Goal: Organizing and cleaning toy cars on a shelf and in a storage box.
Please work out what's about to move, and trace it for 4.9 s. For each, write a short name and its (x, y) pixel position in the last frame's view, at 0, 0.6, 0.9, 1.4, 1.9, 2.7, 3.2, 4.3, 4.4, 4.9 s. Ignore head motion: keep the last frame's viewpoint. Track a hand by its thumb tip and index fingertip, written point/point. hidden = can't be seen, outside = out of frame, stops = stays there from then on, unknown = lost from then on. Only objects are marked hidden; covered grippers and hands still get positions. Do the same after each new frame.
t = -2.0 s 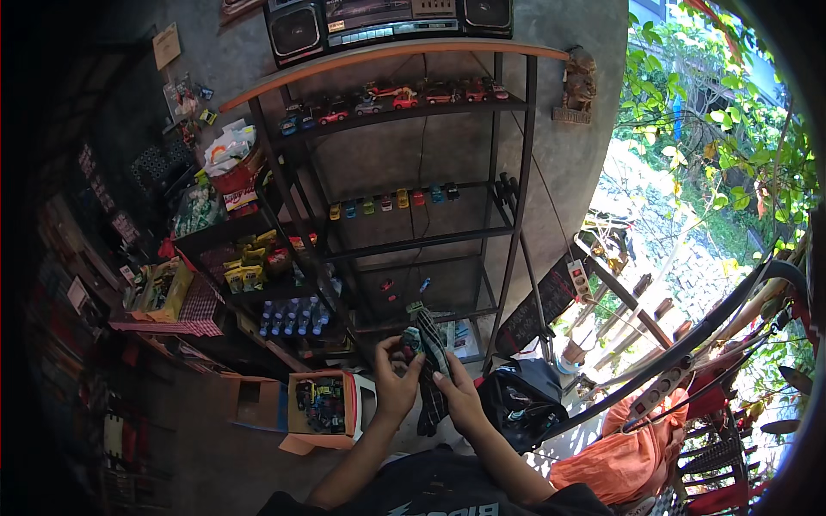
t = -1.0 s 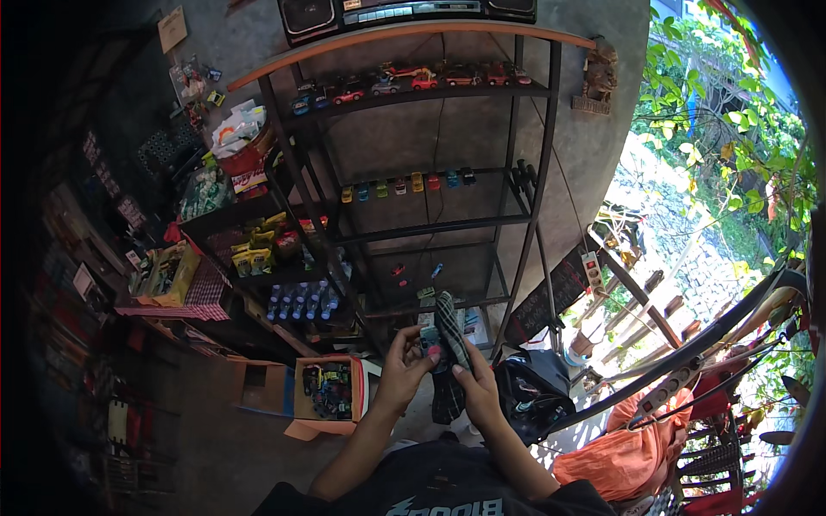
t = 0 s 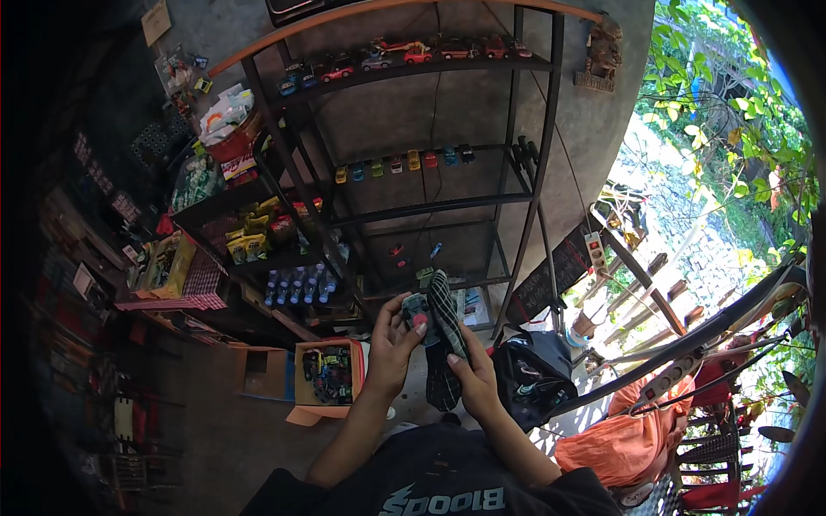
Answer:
dark checkered cloth: (444, 335) (463, 331) (457, 327) (459, 331) (448, 334) (451, 350) (445, 328) (424, 321) (428, 314) (431, 307)
green and blue toy car: (417, 312) (435, 321) (426, 325) (431, 334) (432, 346) (418, 331) (414, 326) (394, 308) (402, 311) (412, 316)
left hand: (424, 327)/(411, 295) (442, 339)/(433, 305) (436, 341)/(427, 306) (434, 342)/(421, 311) (449, 358)/(436, 324) (418, 340)/(399, 321) (419, 337)/(410, 312) (396, 318)/(393, 298) (403, 323)/(400, 303) (419, 331)/(404, 304)
right hand: (450, 358)/(456, 321) (471, 354)/(474, 318) (467, 353)/(469, 314) (467, 355)/(470, 318) (468, 368)/(466, 327) (459, 364)/(467, 325) (451, 348)/(456, 307) (431, 350)/(435, 308) (433, 341)/(436, 300) (437, 333)/(439, 292)

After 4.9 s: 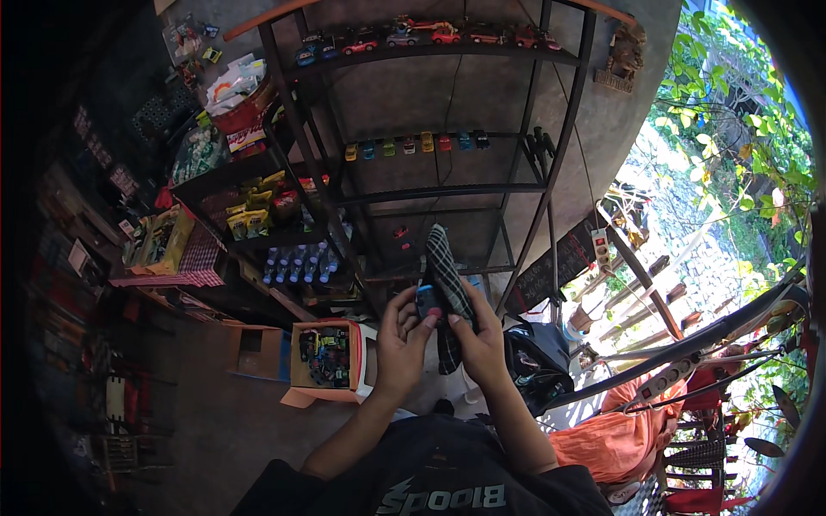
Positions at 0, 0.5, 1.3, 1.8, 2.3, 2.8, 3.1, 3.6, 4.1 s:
dark checkered cloth: (447, 294) (454, 310) (441, 306) (452, 303) (463, 313) (448, 300) (416, 311) (437, 310) (424, 335)
green and blue toy car: (426, 302) (425, 308) (415, 317) (432, 319) (435, 311) (430, 309) (425, 310) (415, 311) (408, 333)
left hand: (432, 318)/(417, 290) (435, 319)/(416, 283) (419, 325)/(403, 301) (436, 327)/(418, 308) (434, 318)/(418, 299) (422, 319)/(413, 288) (409, 322)/(411, 299) (422, 319)/(411, 305) (413, 335)/(408, 313)
right hand: (451, 321)/(455, 279) (462, 333)/(463, 297) (452, 330)/(450, 292) (463, 328)/(467, 289) (470, 337)/(478, 298) (456, 328)/(459, 290) (439, 350)/(430, 311) (448, 346)/(446, 301) (433, 361)/(434, 320)

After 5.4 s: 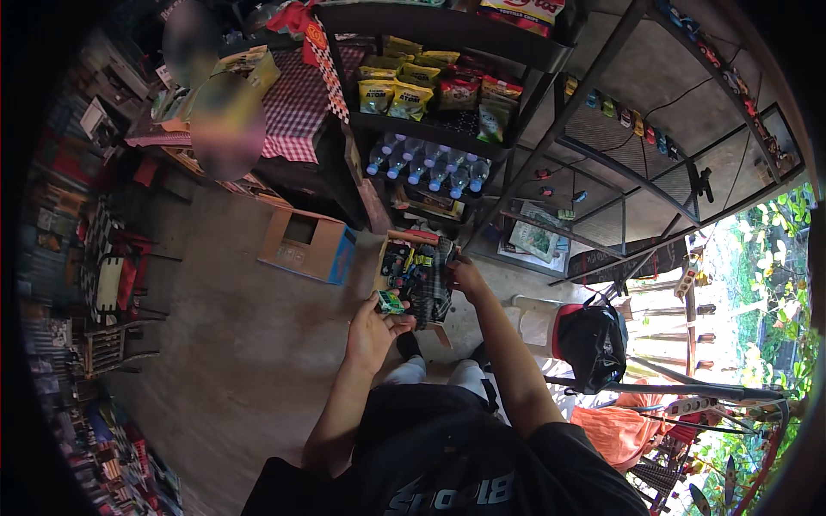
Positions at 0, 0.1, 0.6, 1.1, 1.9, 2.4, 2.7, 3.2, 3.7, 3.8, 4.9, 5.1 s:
green and blue toy car: (391, 304) (389, 303) (446, 300) (525, 301) (668, 277) (665, 254) (655, 232) (670, 198) (677, 201) (675, 200) (681, 194) (684, 194)
left hand: (373, 294)/(396, 292) (370, 295)/(392, 293) (440, 291)/(446, 286) (518, 308)/(509, 286) (653, 292)/(664, 255) (648, 257)/(646, 230) (638, 241)/(638, 222) (658, 209)/(657, 196) (665, 211)/(668, 201) (664, 211)/(667, 201) (663, 214)/(672, 197) (664, 216)/(674, 196)
right hand: (447, 263)/(447, 257) (446, 263)/(443, 261) (461, 299)/(451, 284) (533, 304)/(520, 289) (660, 289)/(654, 272) (658, 269)/(658, 251) (651, 248)/(650, 229) (675, 220)/(688, 198) (663, 221)/(679, 198) stops

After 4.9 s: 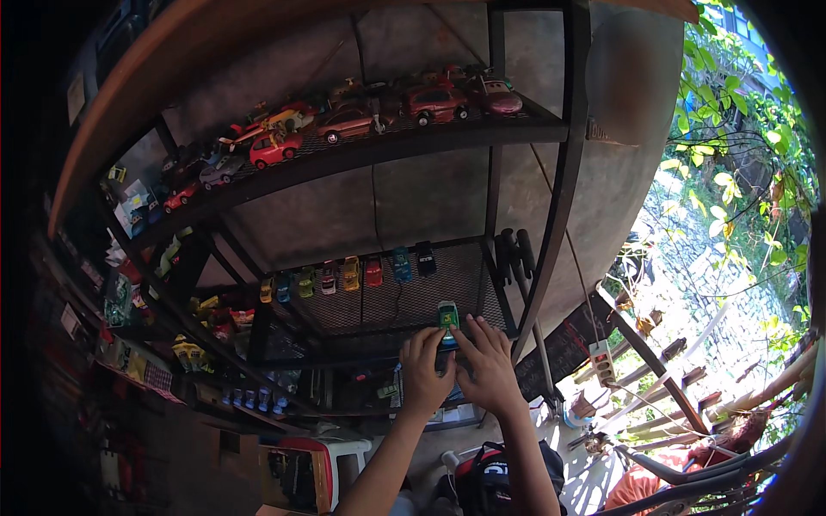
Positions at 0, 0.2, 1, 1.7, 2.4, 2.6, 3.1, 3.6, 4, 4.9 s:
green and blue toy car: (448, 320) (456, 313) (458, 297) (460, 270) (447, 262) (448, 261) (449, 255) (452, 255) stops
left hand: (450, 356)/(444, 330) (452, 357)/(448, 325) (449, 337)/(443, 311) (451, 338)/(443, 309) (450, 339)/(443, 311) (450, 340)/(444, 312) (448, 340)/(442, 312) (450, 340)/(443, 311) (448, 338)/(441, 310) (423, 462)/(423, 443)
right hand: (462, 368)/(456, 327) (465, 361)/(464, 322) (463, 338)/(468, 294) (470, 312)/(465, 280) (456, 283)/(465, 268) (453, 280)/(463, 267) (453, 273)/(463, 265) (452, 277)/(465, 264) (459, 317)/(468, 281) (432, 459)/(430, 440)

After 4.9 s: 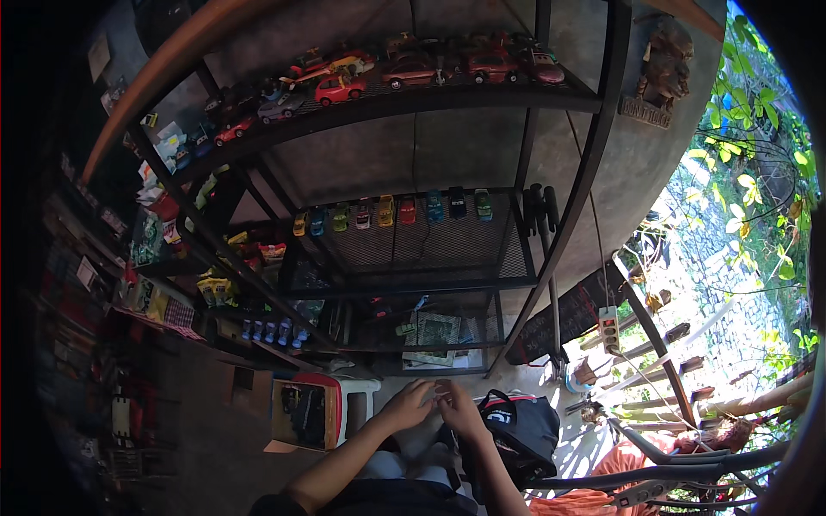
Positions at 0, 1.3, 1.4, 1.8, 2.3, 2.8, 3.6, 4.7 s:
left hand: (432, 402)/(434, 384) (334, 440)/(333, 433) (332, 443)/(331, 437) (324, 461)/(324, 458) (313, 459)/(312, 458) (299, 435)/(296, 432) (310, 404)/(303, 402) (299, 408)/(296, 406)
right hand: (440, 399)/(440, 381) (371, 453)/(370, 446) (387, 457)/(387, 450) (434, 486)/(434, 484) (401, 471)/(405, 472) (323, 425)/(326, 413) (322, 412)/(328, 401) (324, 441)/(329, 434)

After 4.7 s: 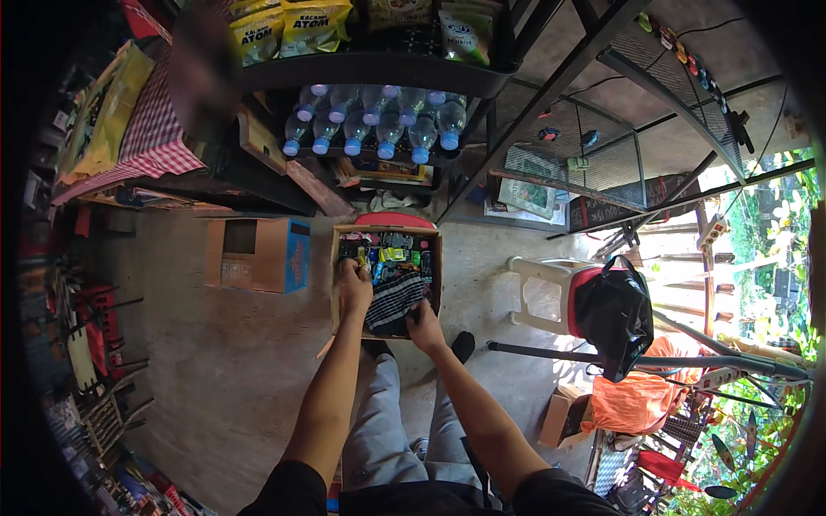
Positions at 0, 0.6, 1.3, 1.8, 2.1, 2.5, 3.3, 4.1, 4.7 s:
dark checkered cloth: (394, 301) (386, 296) (392, 292) (400, 317) (446, 332) (510, 328) (617, 387) (629, 367) (624, 359)
yellow toy car: (363, 259) (362, 282) (365, 289) (348, 318) (396, 352) hidden hidden hidden hidden
left hand: (364, 267)/(358, 266) (353, 282)/(352, 283) (352, 287)/(353, 284) (340, 308)/(343, 305) (383, 333)/(389, 329) (472, 324)/(498, 322) (645, 405)/(646, 364) (658, 382)/(658, 361) (646, 386)/(646, 364)
right hand: (409, 316)/(416, 305) (403, 305)/(404, 298) (406, 302)/(408, 299) (410, 314)/(412, 309) (465, 365)/(466, 350) (517, 463)/(518, 461) (649, 474)/(695, 437) (662, 423)/(694, 394) (659, 427)/(695, 383)

